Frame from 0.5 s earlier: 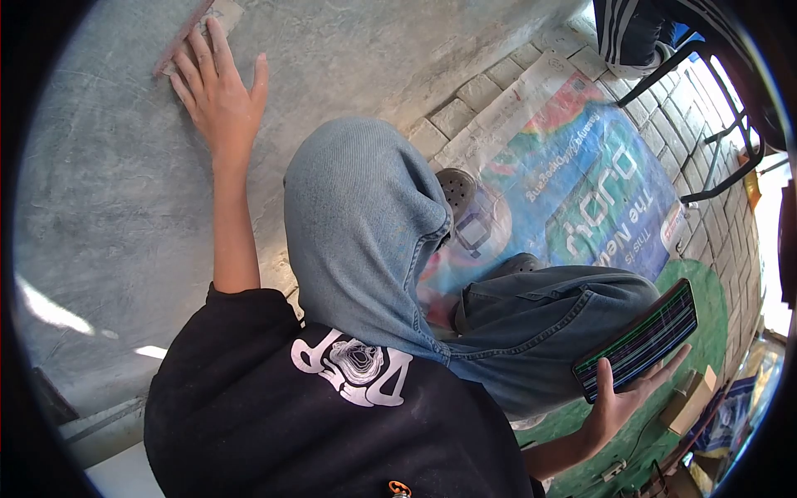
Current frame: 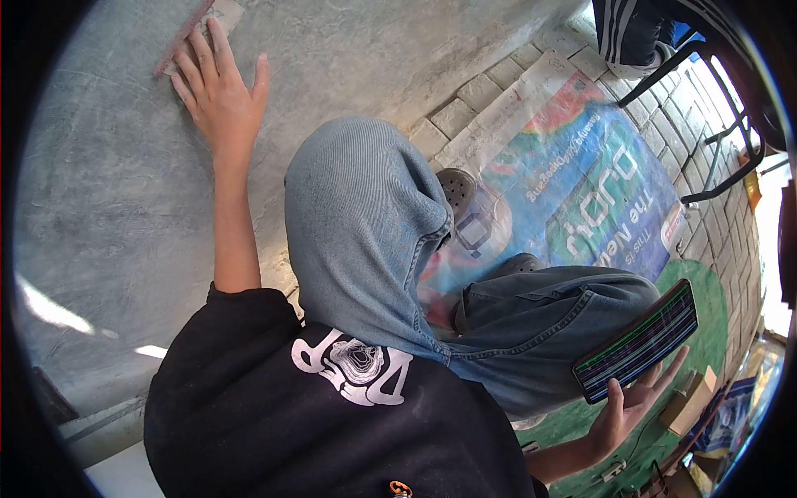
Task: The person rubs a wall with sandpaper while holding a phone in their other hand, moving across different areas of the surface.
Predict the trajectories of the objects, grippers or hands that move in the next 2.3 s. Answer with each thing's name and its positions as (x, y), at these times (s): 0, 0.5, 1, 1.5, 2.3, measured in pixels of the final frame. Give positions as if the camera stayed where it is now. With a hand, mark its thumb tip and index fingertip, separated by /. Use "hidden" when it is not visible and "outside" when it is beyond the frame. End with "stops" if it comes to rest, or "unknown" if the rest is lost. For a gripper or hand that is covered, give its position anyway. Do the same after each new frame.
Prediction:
sandpaper sheet: (199, 32) (198, 33) (170, 32) (140, 35) (187, 72)
right hand: (617, 376)/(683, 343) (623, 359)/(685, 343) (645, 358)/(683, 345) (659, 356)/(691, 344) (670, 352)/(693, 338)

